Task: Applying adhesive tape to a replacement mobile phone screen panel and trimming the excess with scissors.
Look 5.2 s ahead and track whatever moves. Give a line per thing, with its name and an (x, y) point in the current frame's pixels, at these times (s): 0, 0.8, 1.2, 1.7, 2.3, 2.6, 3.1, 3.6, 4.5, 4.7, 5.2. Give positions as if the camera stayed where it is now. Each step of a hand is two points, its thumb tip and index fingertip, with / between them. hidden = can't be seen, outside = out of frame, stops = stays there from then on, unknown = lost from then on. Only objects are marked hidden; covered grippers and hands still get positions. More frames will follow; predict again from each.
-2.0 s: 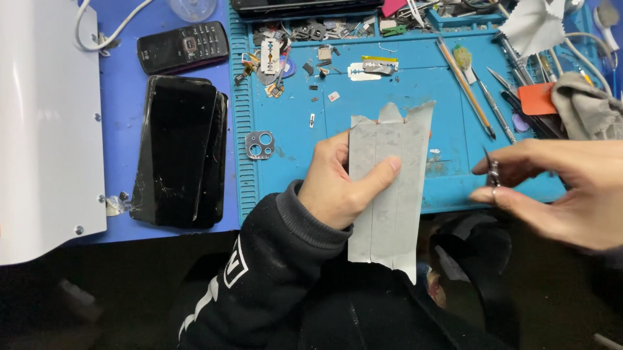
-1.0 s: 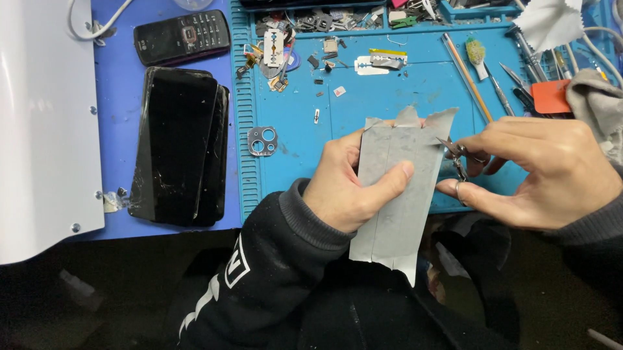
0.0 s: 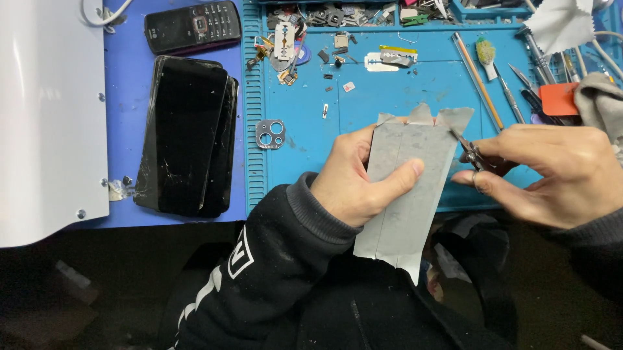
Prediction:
tape-covered phone screen panel: (403, 192) (408, 198) (407, 201) (409, 206) (408, 210) (408, 210) (407, 210) (408, 212) (407, 216) stops
small folding metal scissors: (471, 155) (476, 158) (480, 159) (495, 160) (484, 160) (475, 164) (476, 159) (471, 160) (461, 166) (460, 165) (452, 168)
left hand: (418, 167)/(422, 139) (424, 177)/(433, 164) (427, 180)/(438, 158) (428, 185)/(437, 167) (428, 191)/(440, 170) (430, 191)/(444, 166) (430, 189)/(440, 170) (430, 191)/(444, 162) (433, 199)/(448, 168) (433, 197)/(450, 169) (432, 200)/(448, 179)
right hand: (473, 180)/(478, 152) (483, 188)/(483, 153) (494, 185)/(489, 145) (504, 187)/(493, 150) (500, 186)/(482, 153) (488, 193)/(475, 149) (495, 184)/(482, 151) (482, 190)/(469, 151) (475, 198)/(466, 159) (473, 194)/(466, 160) (465, 199)/(464, 164)

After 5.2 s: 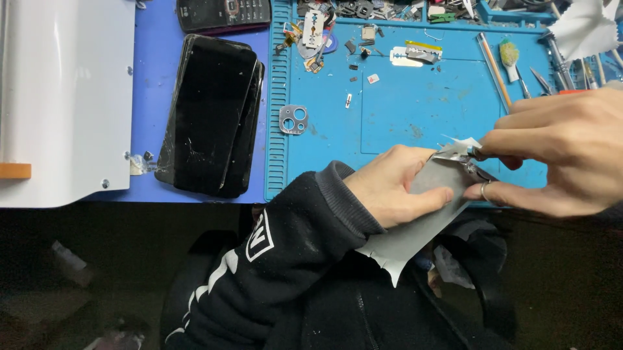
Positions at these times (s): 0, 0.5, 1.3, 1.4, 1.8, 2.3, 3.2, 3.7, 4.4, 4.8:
tape-covered phone screen panel: (419, 212) (424, 210) (439, 209) (438, 211) (444, 212) (449, 176) (482, 153) stops
small folding metal scissors: (470, 164) (486, 161) (507, 157) (509, 160) (525, 155) (539, 144) (536, 150) (555, 145) stops
narrow gray tape offcut: hidden hidden (498, 139) (500, 137) (505, 132) (524, 120) (492, 162) (466, 195) hidden hidden
left hand: (450, 195)/(467, 175) (456, 196)/(468, 174) (457, 189)/(476, 164) (456, 193)/(477, 165) (461, 196)/(481, 170) (453, 163)/(453, 94) (432, 179)/(443, 170) (467, 194)/(495, 154) (513, 229)/(577, 192) (568, 300)/outside
right hand: (480, 197)/(482, 162) (498, 194)/(496, 157) (518, 194)/(515, 157) (522, 195)/(520, 163) (542, 186)/(527, 158) (537, 175)/(545, 138) (542, 180)/(539, 121) (511, 201)/(533, 159) (518, 210)/(542, 184) (503, 233)/(490, 218)

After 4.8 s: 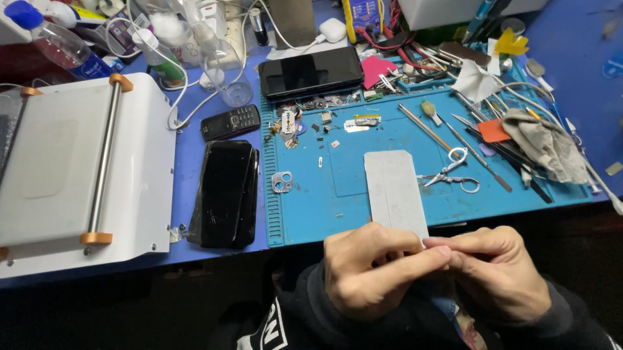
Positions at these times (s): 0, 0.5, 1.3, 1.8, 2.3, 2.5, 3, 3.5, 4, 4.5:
tape-covered phone screen panel: (396, 199) (396, 199) (396, 199) (396, 199) (396, 199) (404, 208) (417, 192) (468, 285) (459, 257) (433, 234)
left hand: (429, 260)/(440, 251) (377, 210)/(396, 197) (333, 204)/(331, 188) (347, 198)/(368, 177) (348, 220)/(371, 195) (358, 223)/(377, 199) (364, 222)/(385, 186) (433, 289)/(439, 280) (446, 258)/(441, 242) (418, 216)/(415, 209)
right hand: (448, 255)/(436, 246) outside (604, 321)/(587, 314) (591, 307)/(588, 308) (461, 245)/(440, 246) (440, 242)/(419, 252) (471, 251)/(465, 242) (494, 299)/(476, 291) (458, 223)/(450, 224) (466, 208)/(452, 190)

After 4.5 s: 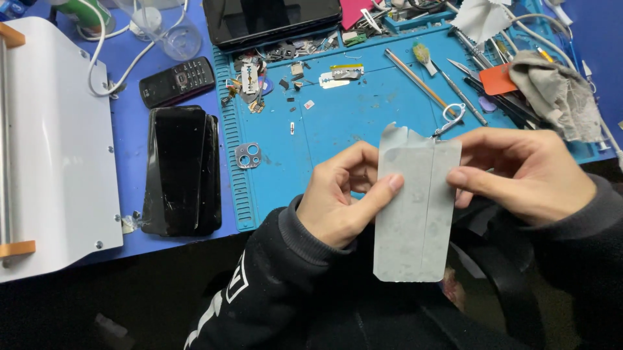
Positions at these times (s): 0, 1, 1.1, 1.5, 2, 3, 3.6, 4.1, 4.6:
tape-covered phone screen panel: (415, 211) (359, 188) (351, 190) (339, 192) (335, 195) (336, 201) (336, 204) (333, 210) (331, 211)
small folding metal scissors: (444, 129) (444, 129) (440, 143) (449, 146) (447, 172) (422, 171) (442, 172) (434, 180) (440, 174)
left hand: (398, 183)/(396, 172) (355, 169)/(366, 160) (354, 168)/(364, 159) (350, 169)/(361, 161) (361, 184)/(375, 169) (363, 187)/(379, 172) (370, 192)/(382, 182) (372, 197)/(385, 183) (372, 197)/(385, 182)
right hand: (457, 164)/(442, 141) (487, 148)/(476, 113) (476, 143)/(452, 117) (466, 159)/(451, 137) (460, 192)/(447, 156) (430, 199)/(427, 162) (462, 193)/(446, 166) (452, 204)/(434, 167) (463, 195)/(445, 169)

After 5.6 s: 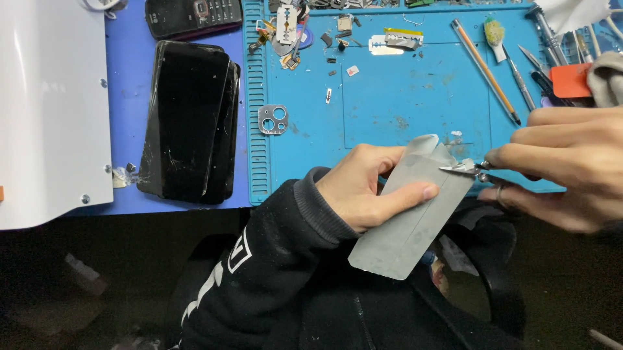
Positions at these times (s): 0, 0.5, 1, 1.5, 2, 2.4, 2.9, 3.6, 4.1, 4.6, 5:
tape-covered phone screen panel: (411, 214) (411, 214) (410, 216) (411, 217) (412, 218) (414, 220) (415, 214) (418, 215) (419, 215) (429, 225) (428, 230)
small folding metal scissors: (481, 172) (476, 173) (465, 176) (468, 176) (465, 176) (459, 175) (474, 165) (477, 168) (497, 169) (514, 184) (518, 195)
jagged gray-white tape offcut: hidden hidden hidden hidden hidden hidden hidden hidden (477, 155) (493, 177) (501, 174)
left hand: (432, 192)/(442, 175) (432, 194)/(445, 172) (433, 198)/(443, 179) (436, 201)/(441, 184) (436, 204)/(444, 183) (440, 206)/(444, 186) (441, 201)/(440, 181) (433, 198)/(442, 174) (435, 201)/(444, 177) (431, 204)/(457, 181) (435, 210)/(459, 189)
right hand: (499, 200)/(487, 165) (498, 197)/(482, 166) (481, 202)/(477, 164) (482, 205)/(483, 175) (479, 202)/(477, 171) (474, 204)/(479, 172) (485, 198)/(483, 169) (481, 201)/(488, 164) (506, 202)/(505, 176) (508, 213)/(512, 176) (510, 217)/(521, 187)

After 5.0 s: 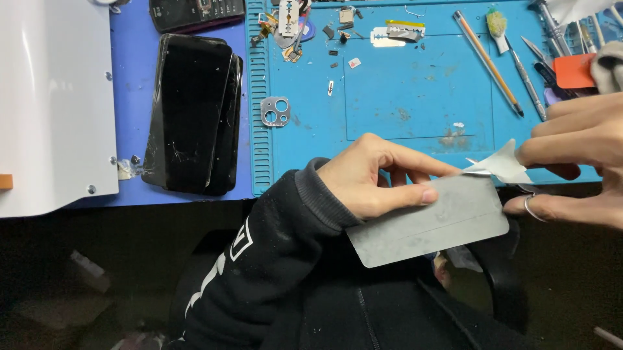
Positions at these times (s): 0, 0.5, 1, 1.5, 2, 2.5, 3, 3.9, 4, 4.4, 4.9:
tape-covered phone screen panel: (428, 218) (432, 214) (438, 208) (499, 114) (372, 122) (383, 131) (389, 135) (389, 133) (389, 134) (391, 137) (387, 140)
small folding metal scissors: (521, 185) (538, 178) (540, 148) (610, 110) (529, 95) (489, 152) (490, 156) (499, 141) (499, 142) (498, 150) (494, 154)
jagged gray-white tape offcut: (503, 164) (515, 169) (548, 116) (555, 106) (565, 92) (494, 130) (493, 134) (494, 133) (494, 132) (492, 145) (475, 154)
left hand: (435, 197)/(459, 177) (439, 196)/(459, 150) (439, 191)/(450, 123) (319, 88)/(413, 80) (406, 132)/(419, 87) (415, 147)/(426, 102) (423, 154)/(438, 117) (423, 154)/(438, 122) (424, 155)/(437, 123) (420, 159)/(423, 119) (419, 162)/(430, 123)
right hand: (513, 208)/(524, 178) (543, 203)/(529, 170) (511, 178)/(516, 147) (572, 85)/(590, 65) (476, 118)/(488, 104) (479, 178)/(493, 133) (469, 175)/(475, 123) (499, 167)/(472, 134) (495, 168)/(488, 140) (478, 183)/(474, 135) (480, 190)/(483, 132)

